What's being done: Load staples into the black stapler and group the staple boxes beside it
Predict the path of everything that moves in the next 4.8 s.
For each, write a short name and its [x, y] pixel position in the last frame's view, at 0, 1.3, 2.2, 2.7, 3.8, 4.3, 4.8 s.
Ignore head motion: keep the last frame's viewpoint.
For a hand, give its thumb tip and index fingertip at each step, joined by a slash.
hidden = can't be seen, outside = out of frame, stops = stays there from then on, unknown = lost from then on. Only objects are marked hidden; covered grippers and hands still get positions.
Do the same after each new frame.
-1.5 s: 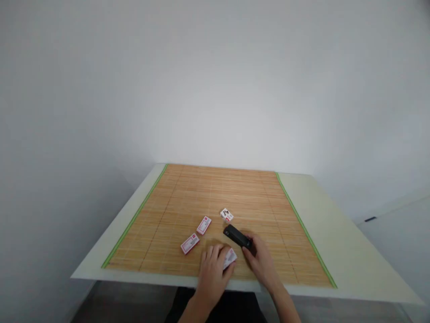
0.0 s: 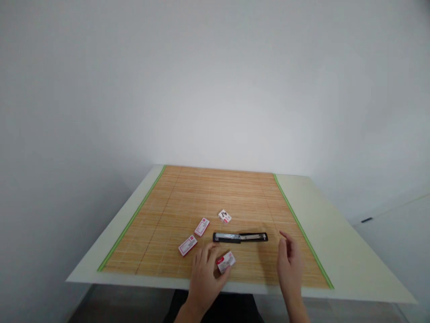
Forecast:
black stapler: [240, 237] [240, 237] [240, 237] [240, 237] [240, 237] [234, 235] [223, 233]
left hand: [226, 265]/[224, 247] [216, 264]/[220, 253] [216, 265]/[217, 242] [212, 264]/[216, 254] [221, 257]/[222, 241] [228, 260]/[222, 239] [230, 261]/[222, 241]
right hand: [282, 240]/[280, 233] [234, 263]/[231, 249] [220, 235]/[218, 236] [222, 257]/[219, 258] [247, 257]/[248, 252] [251, 234]/[248, 225] [221, 237]/[219, 230]

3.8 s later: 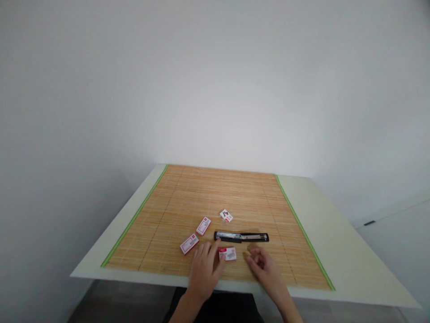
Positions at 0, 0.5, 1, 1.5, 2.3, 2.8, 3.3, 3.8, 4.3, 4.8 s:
black stapler: [241, 237] [236, 235] [225, 232] [233, 237] [240, 245] stops
white and red sliding staple box: [228, 254] [227, 254] [227, 254] [227, 254] [219, 256] [220, 255] [210, 242] [210, 242] [211, 242] [204, 234]
red-bordered staple box: [189, 243] [189, 243] [189, 243] [189, 243] [190, 244] [194, 243] [198, 242] [197, 244] hidden hidden
left hand: [222, 256]/[223, 240] [229, 259]/[223, 239] [231, 261]/[223, 241] [225, 262]/[225, 247] [192, 244]/[194, 235] [222, 259]/[213, 230] [209, 243]/[198, 225] [196, 233]/[197, 234] [214, 242]/[206, 221] [207, 234]/[206, 223]
right hand: [248, 257]/[249, 252] [252, 234]/[250, 225] [223, 236]/[221, 230] [237, 242]/[233, 233] [240, 248]/[242, 244] stops

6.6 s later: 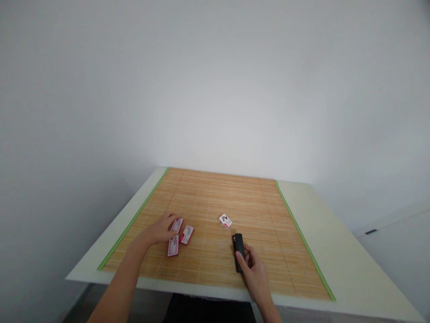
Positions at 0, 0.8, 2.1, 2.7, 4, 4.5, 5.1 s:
black stapler: [239, 251] [238, 251] [238, 251] [237, 252] [181, 237] stops
white and red sliding staple box: [187, 234] [186, 232] [178, 239] [178, 239] [173, 237] stops
red-bordered staple box: [173, 246] [171, 239] [167, 239] hidden hidden [166, 234] [165, 240]
small white staple box with black picture: [225, 221] [225, 221] [226, 221] [183, 222] [178, 221] stops
left hand: [173, 232]/[182, 218] [179, 239]/[175, 221] [230, 229]/[234, 222] [181, 225]/[185, 223] [167, 227]/[169, 219] [163, 229]/[165, 221] [221, 248]/[224, 234]
right hand: [240, 253]/[241, 249] [240, 253]/[241, 249] [240, 253]/[241, 249] [237, 254]/[238, 249] [180, 254]/[185, 235] [221, 244]/[222, 230] [226, 249]/[228, 233]

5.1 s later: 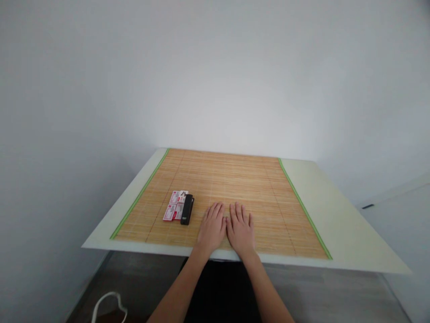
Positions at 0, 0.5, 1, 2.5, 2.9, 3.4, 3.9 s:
black stapler: [187, 209] [187, 209] [187, 209] [187, 209] [187, 209] [201, 195] [225, 201]
left hand: [224, 217]/[227, 204] [225, 218]/[227, 206] [225, 218]/[227, 207] [224, 220]/[226, 206] [222, 225]/[231, 211] [223, 228]/[233, 216] [224, 219]/[225, 205]
right hand: [229, 218]/[231, 204] [230, 219]/[232, 205] [230, 219]/[232, 205] [231, 221]/[230, 206] [198, 208]/[205, 198] [203, 198]/[202, 193] [228, 203]/[223, 198]

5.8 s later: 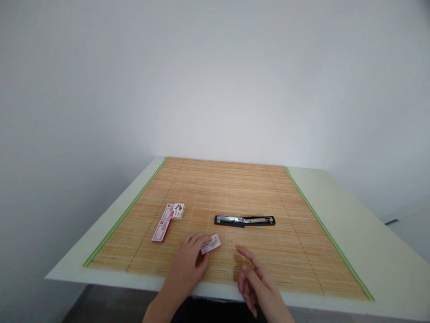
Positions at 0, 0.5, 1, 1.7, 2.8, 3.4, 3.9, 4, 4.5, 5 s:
white and red sliding staple box: [210, 244] [235, 249] [241, 250] [245, 244] [241, 246] [242, 248] [245, 247] [245, 246] [240, 247] [225, 246]
left hand: [204, 253]/[212, 239] [230, 256]/[235, 231] [228, 262]/[231, 244] [220, 253]/[227, 241] [229, 260]/[233, 243] [234, 262]/[233, 244] [225, 259]/[224, 244] stops
right hand: [243, 261]/[237, 250] [250, 252]/[239, 256] [254, 241]/[251, 258] [254, 240]/[257, 254] [250, 239]/[254, 259] [249, 240]/[254, 261] [254, 242]/[256, 259] [254, 242]/[256, 256] [241, 243]/[241, 246] [232, 246]/[232, 250]

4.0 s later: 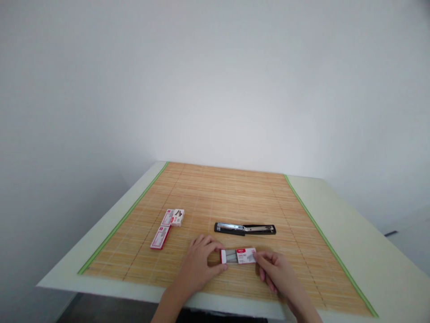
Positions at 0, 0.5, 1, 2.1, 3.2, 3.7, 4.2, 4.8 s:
black stapler: [245, 230] [245, 230] [245, 230] [245, 230] [245, 230] [245, 230] [244, 231] [248, 248]
white and red sliding staple box: [245, 256] [240, 257] [225, 256] [241, 258] [238, 259] [238, 259] [235, 257] [236, 266]
left hand: [226, 269]/[225, 253] [226, 268]/[225, 254] [227, 269]/[224, 255] [229, 266]/[229, 249] [227, 266]/[229, 256] [226, 262]/[227, 250] [224, 237]/[224, 225] [228, 256]/[228, 243]
right hand: [255, 252]/[257, 267] [242, 253]/[242, 256] [233, 255]/[232, 259] [253, 265]/[249, 254] [248, 267]/[245, 255] [248, 268]/[244, 253] [237, 255]/[233, 252] [231, 246]/[228, 245]

